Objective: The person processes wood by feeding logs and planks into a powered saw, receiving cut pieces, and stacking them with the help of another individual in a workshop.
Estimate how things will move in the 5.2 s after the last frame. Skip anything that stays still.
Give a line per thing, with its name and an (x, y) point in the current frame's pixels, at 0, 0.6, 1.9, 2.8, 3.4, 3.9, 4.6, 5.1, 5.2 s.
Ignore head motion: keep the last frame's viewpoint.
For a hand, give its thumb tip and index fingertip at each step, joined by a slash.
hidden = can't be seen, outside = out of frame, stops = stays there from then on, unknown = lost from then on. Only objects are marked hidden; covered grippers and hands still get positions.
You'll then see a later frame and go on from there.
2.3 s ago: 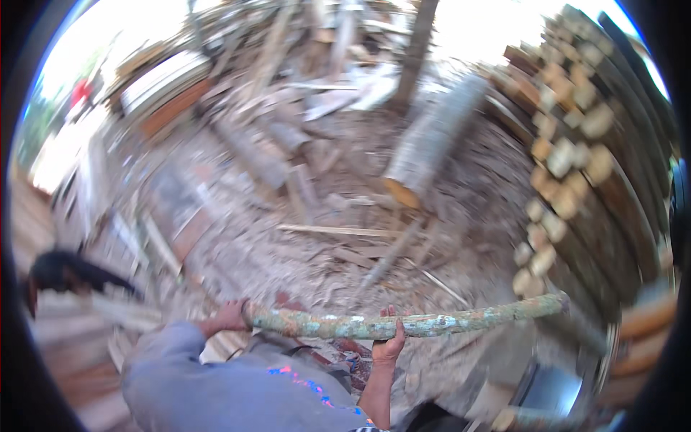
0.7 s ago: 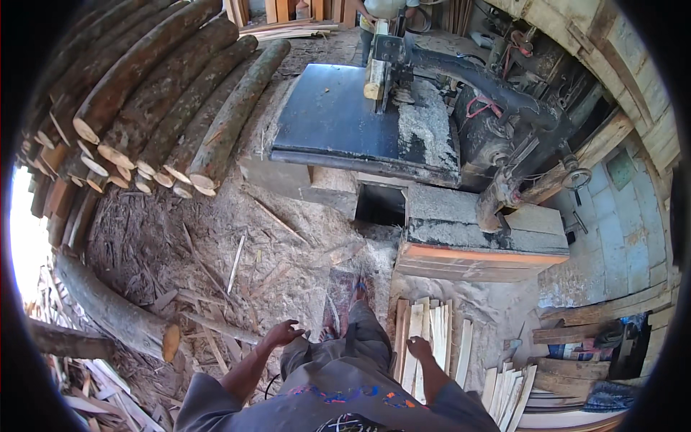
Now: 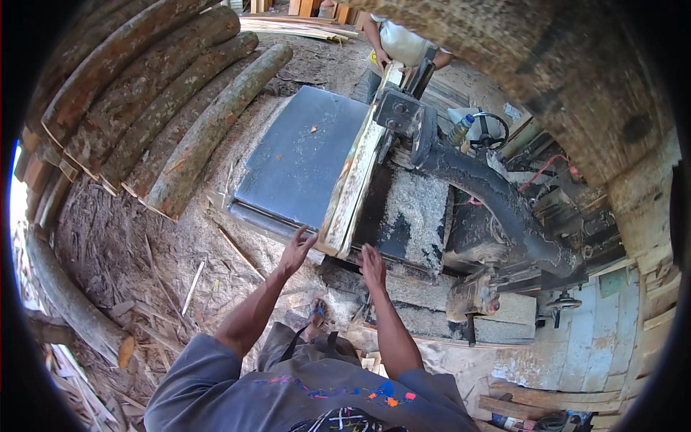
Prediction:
sawn timber with bark edge: (362, 162) (315, 277) (350, 235) (350, 235) (353, 182) (311, 282) outside (314, 356) (314, 356)
pale sawn plank: hidden hidden (331, 342) (372, 414) stops
pale sawn plank with dark knot: hidden hidden hidden hidden hidden hidden (317, 318) (344, 334) (343, 362)
left hand: (317, 237)/(306, 226) (298, 334)/(285, 307) (325, 354)/(311, 327) (223, 340)/(220, 334) (326, 252)/(314, 236) (307, 336)/(296, 307) outside/(259, 426) (318, 354)/(301, 331) (346, 390)/(333, 364)
right hand: (364, 248)/(365, 246) (316, 334)/(319, 323) outside (323, 396)/(323, 397) (357, 248)/(355, 249) (317, 333)/(319, 320) outside outside outside

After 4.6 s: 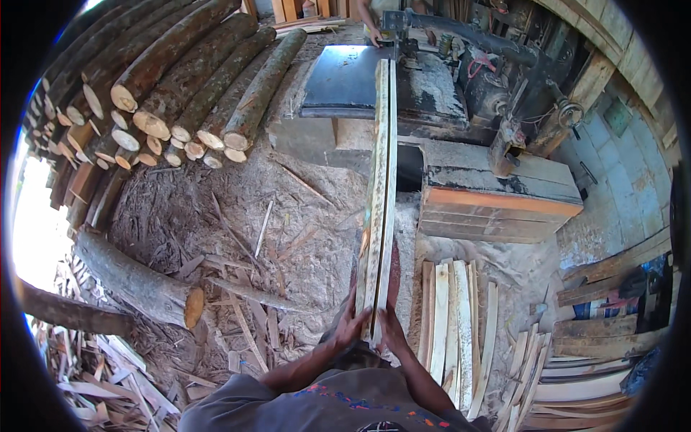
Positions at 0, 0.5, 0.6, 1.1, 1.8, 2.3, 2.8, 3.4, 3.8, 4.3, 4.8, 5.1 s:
sawn timber with bark edge: (378, 194) (398, 71) (398, 71) (398, 71) (398, 71) (384, 50) (383, 124) (377, 175) (374, 78) (374, 78) (374, 78) (392, 44)
pale sawn plank with dark knot: (390, 200) (416, 237) (422, 259) (451, 326) (451, 326) (451, 326) (451, 326) (451, 326) (451, 326) (451, 326) hidden hidden
pale sawn plank: hidden hidden hidden hidden hidden hidden hidden (406, 216) (414, 233) (457, 318) stops
left hand: (371, 306)/(357, 284) (401, 187)/(381, 184) (434, 222)/(416, 207) (338, 286)/(336, 281) (366, 172)/(362, 176) (395, 129)/(384, 130) (391, 214)/(379, 204) (379, 276)/(371, 260) (413, 184)/(395, 175) (354, 295)/(354, 292) (334, 202)/(335, 204) (367, 132)/(365, 136)
right hand: (385, 309)/(384, 299) (434, 367)/(427, 377) (441, 399)/(443, 399) (446, 356)/(440, 356) (413, 165)/(413, 170) (396, 136)/(397, 142) (389, 222)/(390, 223) (427, 324)/(413, 328) (446, 377)/(434, 386) (459, 375)/(453, 376) (401, 190)/(403, 192) (391, 99)/(406, 94)

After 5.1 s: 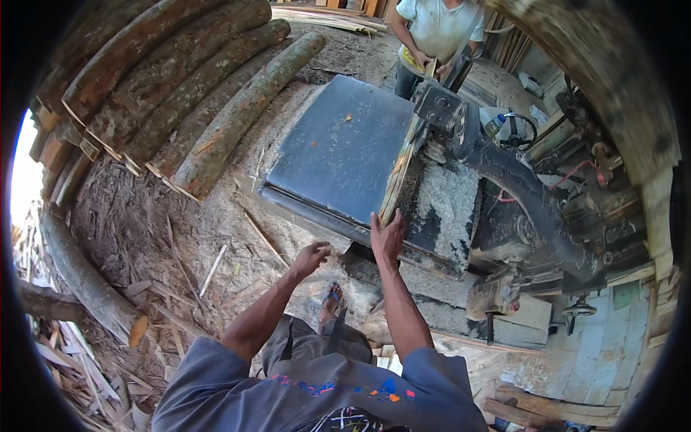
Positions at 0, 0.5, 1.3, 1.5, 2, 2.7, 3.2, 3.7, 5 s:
sawn timber with bark edge: (407, 151) (372, 224) (294, 410) outside outside hidden hidden hidden hidden
pale rough-edged plank: hidden hidden (321, 373) (356, 414) (365, 370) stops
thick lichen-spotted log: (246, 111) (246, 111) (246, 111) (246, 111) (246, 111) (246, 111) (272, 122) (348, 148) (409, 79)
left hand: (328, 251)/(328, 245) (360, 277)/(355, 256) (306, 410)/(298, 384) outside unknown
right hand: (375, 220)/(399, 215) (338, 312)/(344, 320) outside/(299, 429) outside outside (342, 381)/(344, 375) (340, 348)/(340, 350) (477, 284)/(484, 283) (472, 344)/(482, 338)

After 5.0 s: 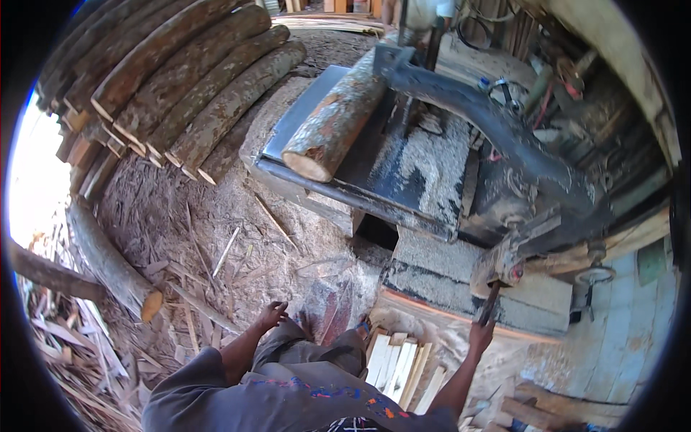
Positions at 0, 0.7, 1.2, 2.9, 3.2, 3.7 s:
thick lichen-spotted log: (340, 113) (340, 113) (340, 113) (360, 140) (342, 176) (302, 244)
stick brush with blue tip: (490, 302) (384, 169) (390, 254) (495, 296) stops
left hand: (287, 303)/(285, 304) (243, 314)/(245, 317) (255, 336)/(256, 337) (300, 194)/(315, 202) (268, 254)/(283, 258) (227, 324)/(252, 329)
right hand: (478, 322)/(490, 317) (366, 217)/(384, 202) (367, 299)/(387, 287) (360, 204)/(354, 213) (326, 268)/(321, 271) (288, 347)/(292, 340)

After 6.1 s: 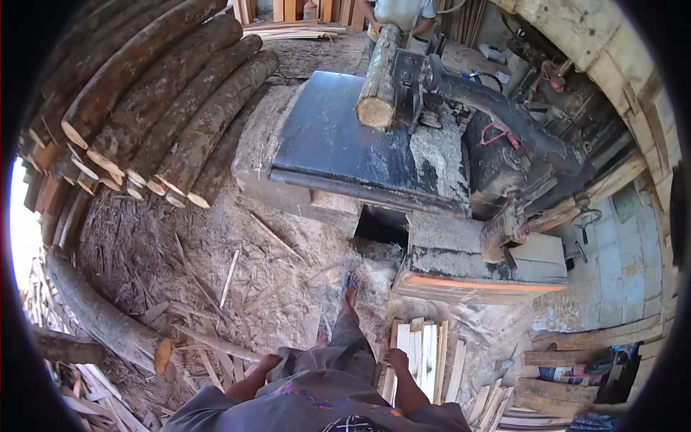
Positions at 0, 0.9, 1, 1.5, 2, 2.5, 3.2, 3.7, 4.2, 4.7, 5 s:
thick lichen-spotted log: (380, 76) (369, 132) (369, 138) (357, 213) (333, 370) (326, 358) (412, 65) stops
bark slab with orange patches: hidden hidden hidden hidden hidden (409, 309) (420, 278) (380, 253) (292, 146) stops
left hand: (282, 365)/(281, 357) (337, 200)/(330, 199) (335, 210)/(327, 207) (314, 297)/(313, 280) (294, 383)/(297, 361) (277, 376)/(304, 376) (419, 271)/(423, 275) (369, 236)/(348, 234) (277, 429)/(269, 429) (279, 328)/(281, 331) (316, 248)/(313, 247)
right hand: (388, 350)/(386, 352) (383, 202)/(379, 207) (383, 211)/(377, 214) (366, 302)/(364, 292) (335, 400)/(349, 380) (427, 410)/(417, 420) (449, 390)/(447, 401) (425, 357)/(429, 356) (278, 227)/(284, 227) (414, 240)/(409, 246) (501, 104)/(500, 100)

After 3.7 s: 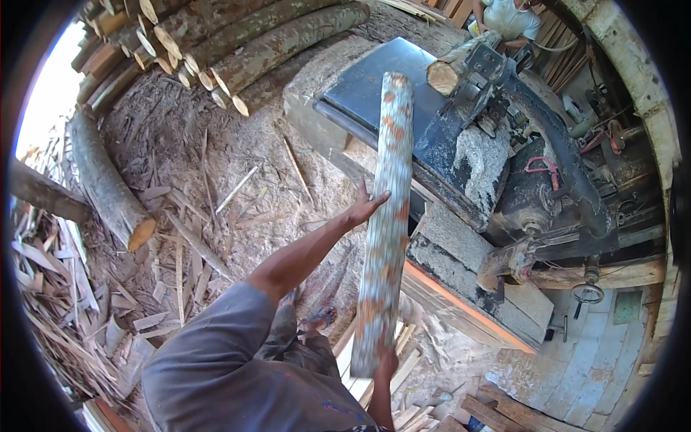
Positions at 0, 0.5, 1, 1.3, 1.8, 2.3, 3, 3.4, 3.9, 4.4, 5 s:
thick lichen-spotted log: (462, 62) (462, 62) (462, 62) (462, 62) (462, 62) (493, 83) (462, 179) (348, 371) (306, 383) (405, 227) (356, 238)
bark slab with orange patches: (388, 221) (354, 91) stops
split log section with bark: hidden hidden hidden hidden (451, 106) (438, 123) (410, 165) (373, 217) (319, 294) (405, 137) (440, 57)
left hand: (385, 197)/(367, 189) (208, 343)/(201, 339) (261, 248)/(261, 254) (332, 189)/(329, 189) (414, 117)/(409, 124) (410, 142)/(399, 148) (361, 205)/(370, 222) (318, 257)/(329, 271) (273, 331)/(288, 333) (359, 200)/(370, 214) (339, 257)/(357, 274)
right hand: (377, 344)/(381, 346) (307, 154)/(312, 157) (424, 224)/(417, 229) (560, 133)/(561, 130) (559, 111)/(559, 111) (535, 121)/(545, 120) (400, 244)/(389, 236) (358, 300)/(355, 284) (321, 356)/(327, 341) (380, 340)/(388, 342) (379, 346)/(388, 345)

